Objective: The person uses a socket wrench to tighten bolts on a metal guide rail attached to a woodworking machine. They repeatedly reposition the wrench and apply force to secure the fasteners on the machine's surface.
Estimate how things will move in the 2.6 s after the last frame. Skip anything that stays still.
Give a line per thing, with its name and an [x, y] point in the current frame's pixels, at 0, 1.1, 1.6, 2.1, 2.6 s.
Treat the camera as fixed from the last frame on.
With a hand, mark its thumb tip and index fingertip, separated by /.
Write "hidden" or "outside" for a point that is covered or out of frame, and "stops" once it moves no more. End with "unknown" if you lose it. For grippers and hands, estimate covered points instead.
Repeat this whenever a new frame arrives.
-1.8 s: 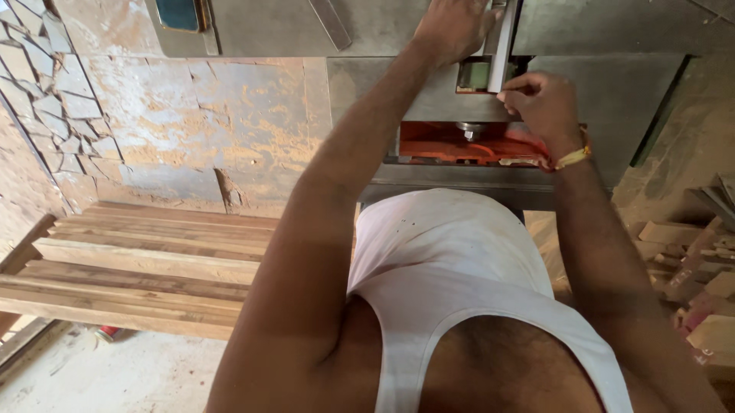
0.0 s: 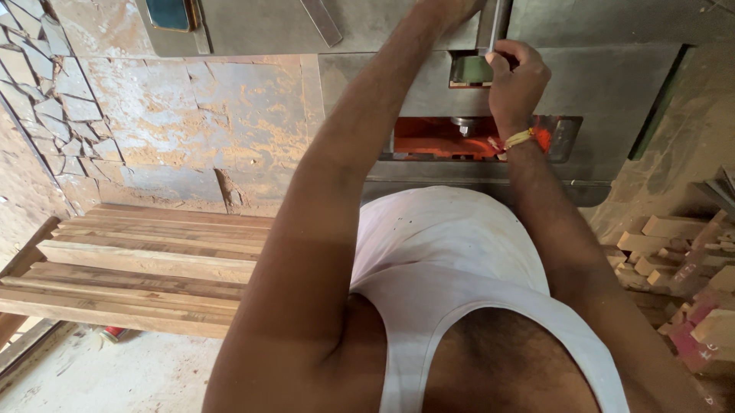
right hand: [492, 53]/[497, 47] [493, 53]/[500, 47] [506, 51]/[509, 43] [497, 48]/[501, 45] [505, 11]/[509, 5]

